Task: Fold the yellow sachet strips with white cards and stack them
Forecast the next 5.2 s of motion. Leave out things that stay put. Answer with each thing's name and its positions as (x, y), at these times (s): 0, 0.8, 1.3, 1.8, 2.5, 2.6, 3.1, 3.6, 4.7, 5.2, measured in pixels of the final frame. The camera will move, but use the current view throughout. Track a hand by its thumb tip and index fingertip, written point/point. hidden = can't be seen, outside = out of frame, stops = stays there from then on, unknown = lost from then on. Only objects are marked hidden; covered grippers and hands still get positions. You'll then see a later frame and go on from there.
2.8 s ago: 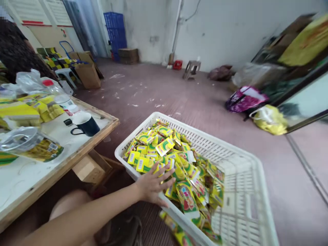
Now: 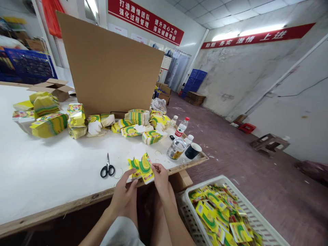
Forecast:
yellow printed carton: (146, 168) (151, 193) (171, 238) (177, 229) (180, 224) (191, 208) hidden hidden hidden hidden
yellow printed carton: (134, 168) (134, 168) (134, 168) (134, 168) (134, 168) (134, 168) (137, 166) (164, 186) (169, 216) (170, 217)
left hand: (137, 179)/(138, 171) (150, 184)/(148, 178) (169, 229)/(168, 208) (176, 224)/(181, 208) (183, 214)/(182, 197) (170, 198)/(171, 185) (141, 180)/(142, 173) (159, 205)/(164, 197) (167, 209)/(164, 201) (167, 211)/(170, 199)
right hand: (151, 163)/(151, 166) (155, 193)/(154, 197) (179, 217)/(174, 221) (184, 220)/(181, 209) (186, 207)/(185, 203) (204, 201)/(204, 200) (182, 196)/(178, 195) (171, 188)/(170, 184) (173, 203)/(169, 197) (172, 205)/(171, 198)

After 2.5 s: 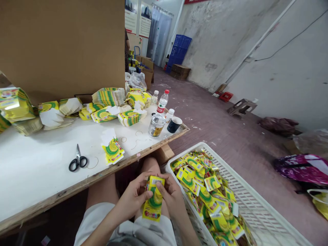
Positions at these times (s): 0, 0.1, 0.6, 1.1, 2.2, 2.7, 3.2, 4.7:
yellow printed carton: (153, 198) (167, 179) hidden hidden hidden hidden hidden hidden
yellow printed carton: (113, 150) (113, 150) (113, 151) (137, 167) (138, 197) (140, 196) (140, 193) (198, 152)
left hand: (155, 189)/(157, 172) (144, 176)/(146, 163) (118, 164)/(119, 157) (130, 187)/(136, 178) (137, 189)/(136, 182) (140, 190)/(144, 177) (141, 186)/(144, 172) (120, 165)/(121, 156)
right hand: (160, 180)/(161, 176) (178, 170)/(180, 168) (159, 170)/(157, 169) (144, 166)/(145, 163) (145, 181)/(143, 175) (146, 183)/(146, 175) (144, 184)/(144, 172) (137, 161)/(135, 159)

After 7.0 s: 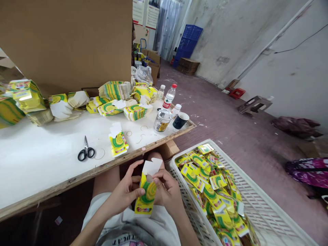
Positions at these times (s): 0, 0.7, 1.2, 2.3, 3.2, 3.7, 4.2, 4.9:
yellow printed carton: (118, 143) (118, 143) (118, 143) (133, 162) (141, 181) (139, 193) (147, 182) (148, 189)
left hand: (146, 190)/(145, 165) (146, 185)/(148, 170) (154, 184)/(152, 171) (129, 177)/(134, 166) (138, 179)/(143, 170) (144, 182)/(149, 179) (145, 180)/(140, 162) (146, 185)/(147, 169)
right hand: (155, 177)/(153, 179) (148, 180)/(147, 169) (155, 172)/(151, 166) (139, 159)/(139, 159) (146, 177)/(147, 174) (153, 177)/(152, 174) (155, 175)/(156, 166) (159, 177)/(153, 172)

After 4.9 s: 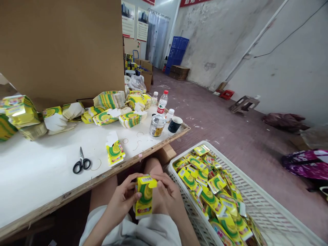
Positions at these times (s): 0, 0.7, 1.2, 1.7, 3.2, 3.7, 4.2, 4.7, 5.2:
yellow printed carton: (145, 196) (147, 197) (228, 185) (228, 185) hidden hidden hidden hidden hidden
yellow printed carton: (115, 152) (115, 152) (114, 150) (106, 147) (144, 189) (147, 213) (146, 198) (147, 198) (219, 198)
left hand: (143, 192)/(144, 176) (149, 194)/(148, 177) (123, 167)/(123, 156) (106, 152)/(102, 154) (141, 186)/(136, 171) (145, 208)/(142, 191) (145, 194)/(149, 179) (147, 192)/(148, 178) (118, 155)/(106, 146)
right hand: (155, 182)/(149, 178) (150, 184)/(148, 176) (172, 178)/(171, 176) (148, 179)/(147, 180) (149, 183)/(148, 180) (153, 187)/(149, 197) (151, 190)/(149, 177) (151, 188)/(150, 177) (184, 179)/(188, 179)

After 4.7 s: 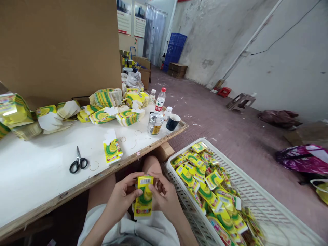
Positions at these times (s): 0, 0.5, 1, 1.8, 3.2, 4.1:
yellow printed carton: (144, 196) (216, 192) stops
yellow printed carton: (112, 150) (110, 150) (115, 153) (149, 182) (149, 210) (146, 197)
left hand: (144, 190)/(146, 176) (115, 154)/(103, 145) (112, 159)/(110, 158) (146, 193)/(141, 198) (147, 203)/(147, 174) (146, 191)/(148, 175)
right hand: (149, 185)/(148, 175) (182, 176)/(185, 176) (163, 177)/(162, 172) (150, 182)/(152, 169) (158, 183)/(154, 184) (149, 186)/(149, 176)

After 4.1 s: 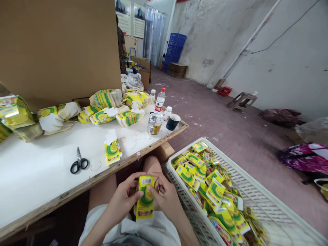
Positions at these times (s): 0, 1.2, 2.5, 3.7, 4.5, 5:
yellow printed carton: (113, 150) (146, 176) (144, 185) (147, 193) (147, 193) (152, 187)
left hand: (146, 191)/(147, 175) (143, 186)/(143, 189) (142, 177)/(143, 173) (146, 194)/(143, 173) (147, 189)/(148, 170) (146, 180)/(147, 166)
right hand: (149, 185)/(149, 176) (147, 182)/(148, 168) (148, 181)/(146, 183) (155, 180)/(153, 181) (151, 184)/(150, 171) (164, 173)/(166, 171)

